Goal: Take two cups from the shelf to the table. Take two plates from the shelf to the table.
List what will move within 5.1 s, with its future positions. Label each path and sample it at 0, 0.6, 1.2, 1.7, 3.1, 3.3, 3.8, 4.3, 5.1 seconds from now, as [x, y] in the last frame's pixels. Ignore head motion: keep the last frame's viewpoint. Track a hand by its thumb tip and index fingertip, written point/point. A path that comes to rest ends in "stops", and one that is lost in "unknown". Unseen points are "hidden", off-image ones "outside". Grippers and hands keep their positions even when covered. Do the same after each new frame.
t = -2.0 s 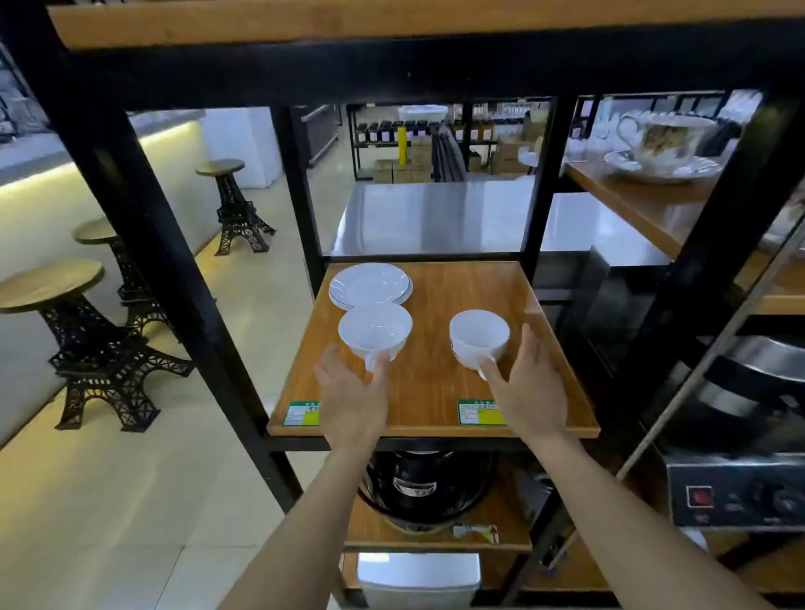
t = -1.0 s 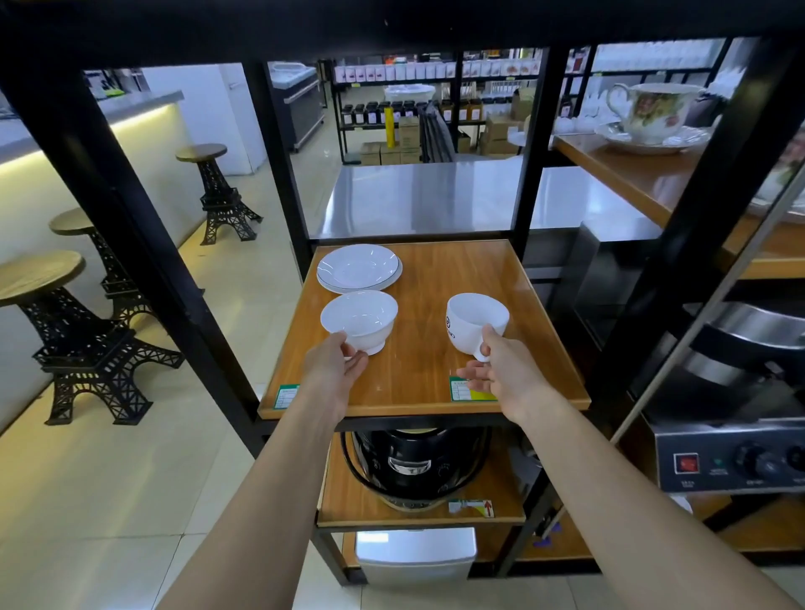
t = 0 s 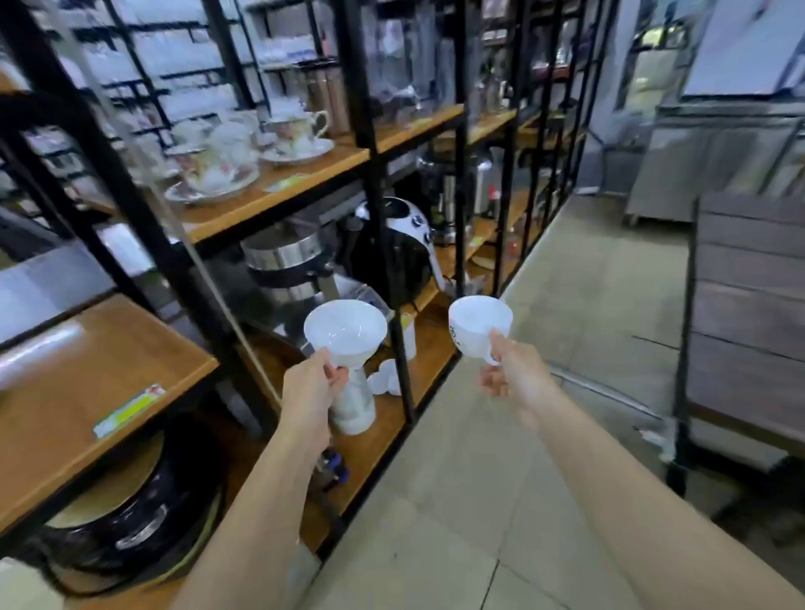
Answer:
wide white cup: [346, 332] [776, 301] outside outside outside stops
small white cup with logo: [479, 326] outside outside outside outside stops
left hand: [326, 351]/[334, 362] [736, 315]/[748, 321] outside outside outside/[797, 310] [776, 317]/[718, 304] [461, 378]/[400, 345] [133, 454]/[46, 443] outside
right hand: [490, 331]/[483, 351] outside outside outside outside outside [517, 360]/[515, 290] [184, 414]/[174, 326] outside

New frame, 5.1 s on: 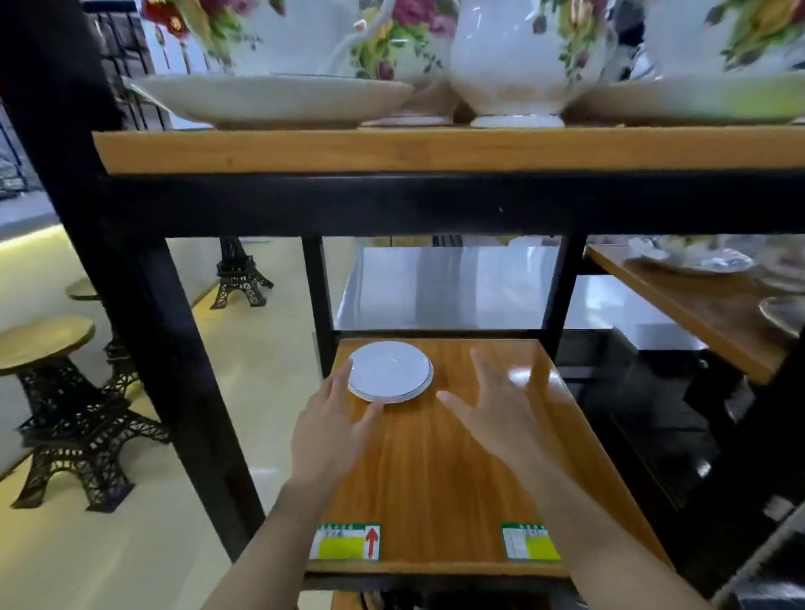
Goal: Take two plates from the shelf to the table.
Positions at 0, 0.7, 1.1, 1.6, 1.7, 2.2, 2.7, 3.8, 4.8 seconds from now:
white saucer with dark rim: [389, 370] [387, 371] [390, 377] [410, 402] [419, 414] outside hidden hidden hidden
plain white plate: [392, 377] [388, 377] [389, 381] [423, 454] [433, 476] outside hidden hidden hidden
left hand: [380, 393]/[349, 353] [368, 385]/[342, 361] [361, 379]/[353, 380] [377, 399]/[367, 386] [383, 406]/[373, 388] [438, 604]/[435, 598] outside unknown
right hand: [440, 387]/[478, 344] [404, 373]/[441, 358] [402, 390]/[432, 364] [421, 421]/[453, 377] [431, 427]/[464, 387] outside/[583, 575] unknown

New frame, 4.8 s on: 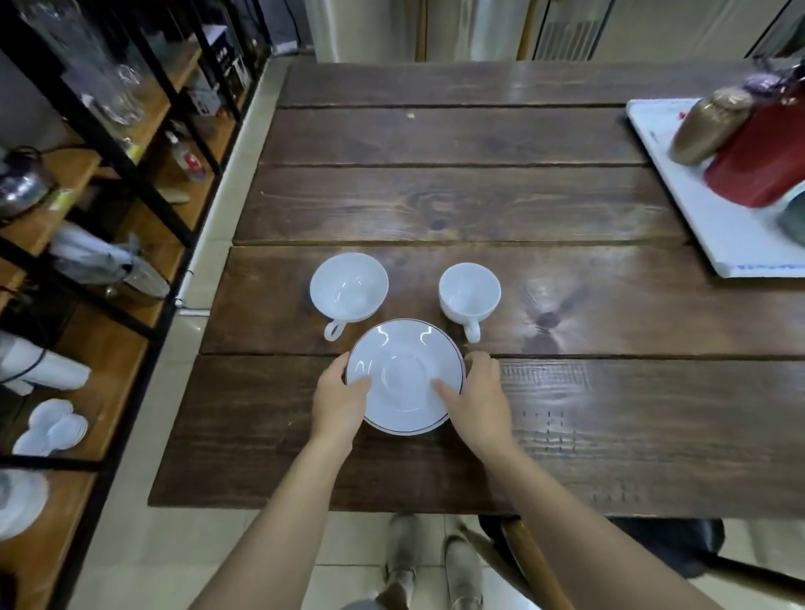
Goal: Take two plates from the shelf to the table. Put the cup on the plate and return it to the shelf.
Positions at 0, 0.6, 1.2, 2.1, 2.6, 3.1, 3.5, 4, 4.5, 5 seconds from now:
small white cup with logo: [469, 296] [469, 296] [469, 296] [469, 296] [469, 296] [469, 296] [469, 296] [498, 282] [605, 337] [598, 351]
white saucer with dark rim: [405, 376] [393, 377] [416, 368] [588, 360] [577, 366] stops
left hand: [366, 375]/[366, 352] [352, 377]/[347, 373] [361, 344]/[360, 359] [579, 371]/[554, 354] [558, 363]/[529, 349] [446, 303]/[406, 230] [466, 322]/[436, 259] [504, 307]/[486, 259] [604, 368]/[585, 311] [596, 380]/[582, 323]
right hand: [436, 378]/[459, 366] [431, 375]/[452, 381] [455, 372]/[478, 374] [622, 362]/[641, 364] [619, 362]/[640, 370] [552, 302]/[569, 266] [479, 324]/[498, 257] [488, 307]/[498, 259] [602, 363]/[612, 315] [601, 376]/[603, 326]

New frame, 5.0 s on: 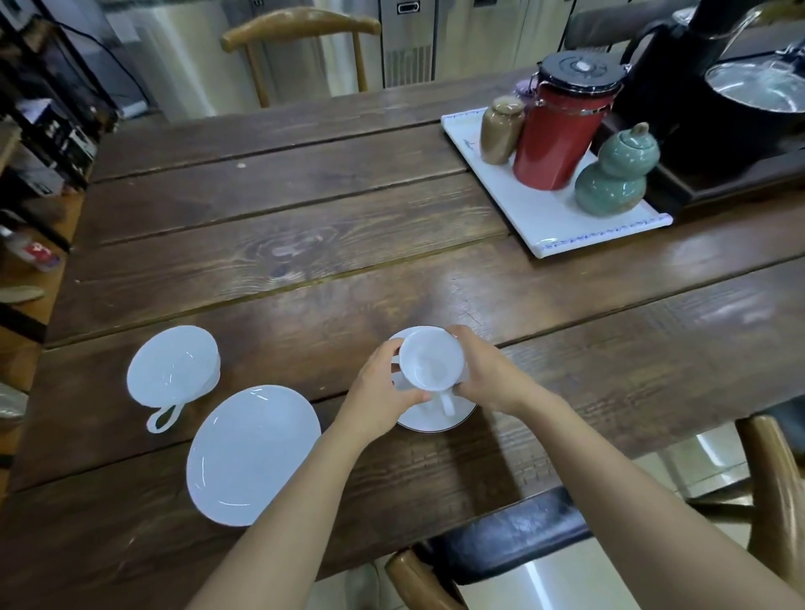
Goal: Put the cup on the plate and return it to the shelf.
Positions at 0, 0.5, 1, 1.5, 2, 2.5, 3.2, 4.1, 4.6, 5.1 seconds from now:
wide white cup: [174, 369] [174, 369] [174, 369] [166, 370] [175, 391] [227, 436] [241, 445] [207, 450] outside hidden
plain white plate: [252, 454] [252, 454] [252, 454] [252, 454] [252, 454] [252, 454] [252, 454] [219, 470] outside hidden
left hand: [436, 389]/[415, 337] [293, 352]/[267, 301] [176, 401]/[94, 343] [173, 407]/[152, 348] [195, 433]/[164, 365] [231, 486]/[201, 412] [198, 444]/[185, 420] [154, 478]/[164, 463] outside unknown
right hand: [444, 382]/[437, 334] [370, 322]/[369, 279] [209, 404]/[211, 301] [170, 404]/[144, 364] [195, 432]/[129, 360] [248, 474]/[237, 392] [305, 430]/[289, 377] [231, 441]/[267, 417] outside unknown

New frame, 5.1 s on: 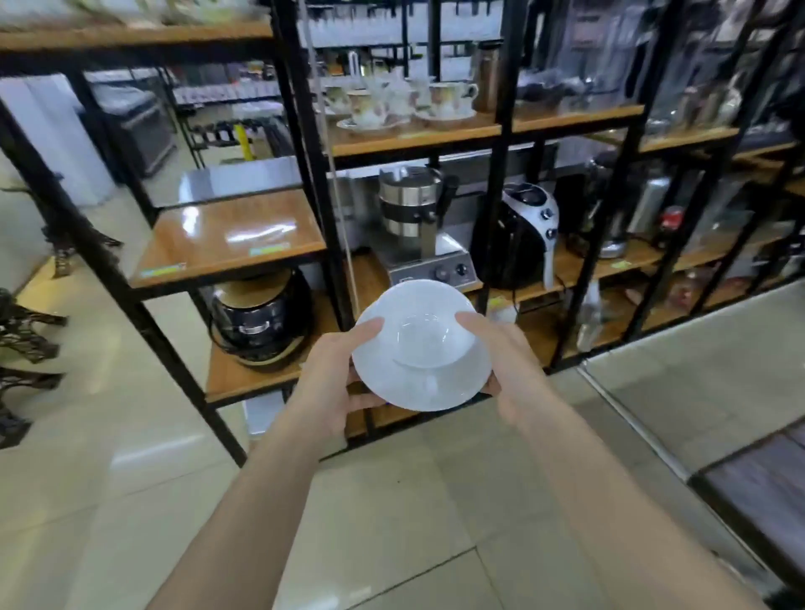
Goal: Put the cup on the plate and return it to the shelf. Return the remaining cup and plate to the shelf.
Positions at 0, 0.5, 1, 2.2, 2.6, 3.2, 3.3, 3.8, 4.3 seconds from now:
wide white cup: [421, 328] [239, 251] [205, 216] [175, 217] stops
plain white plate: [421, 352] [247, 272] [210, 230] [180, 228] stops
left hand: [382, 319]/[383, 326] [203, 246]/[204, 260] [178, 217]/[174, 227] [154, 217]/[152, 230] [151, 216]/[153, 232] [186, 211]/[162, 197] [200, 219]/[176, 206] [304, 243]/[290, 223] [549, 332]/[547, 290]
right hand: [458, 312]/[469, 320] [273, 238]/[289, 249] [226, 205]/[241, 217] [194, 211]/[206, 226] [191, 205]/[215, 221] [208, 210]/[229, 186] [218, 219]/[237, 192] [320, 243]/[350, 212] [598, 361]/[669, 333]

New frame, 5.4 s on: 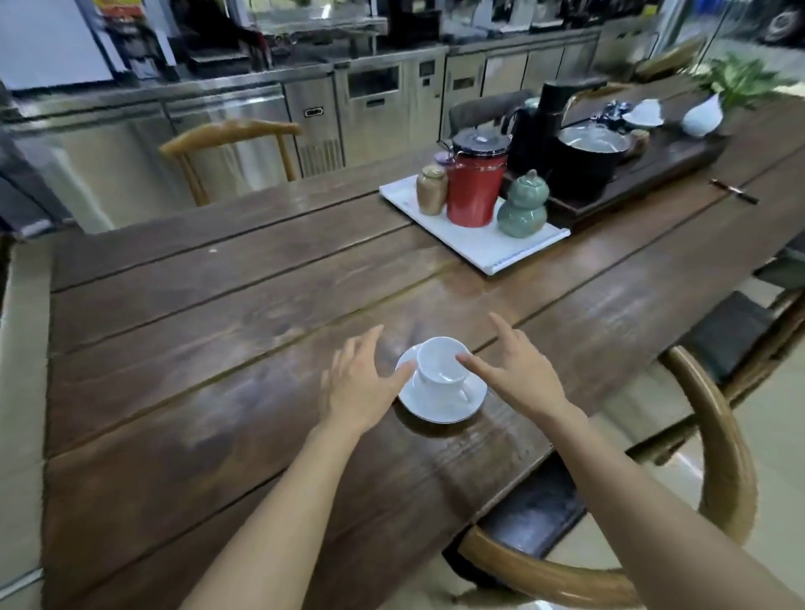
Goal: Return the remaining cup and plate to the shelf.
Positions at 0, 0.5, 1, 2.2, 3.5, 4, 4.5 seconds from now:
small white cup with logo: [443, 366] [443, 366] [432, 351] hidden hidden hidden hidden
white saucer with dark rim: [440, 386] [440, 386] [433, 369] hidden hidden hidden hidden
left hand: [410, 358]/[376, 320] [427, 366]/[381, 347] [416, 357]/[398, 357] unknown
right hand: [457, 351]/[491, 310] [453, 360]/[469, 379] [444, 346]/[455, 347] unknown

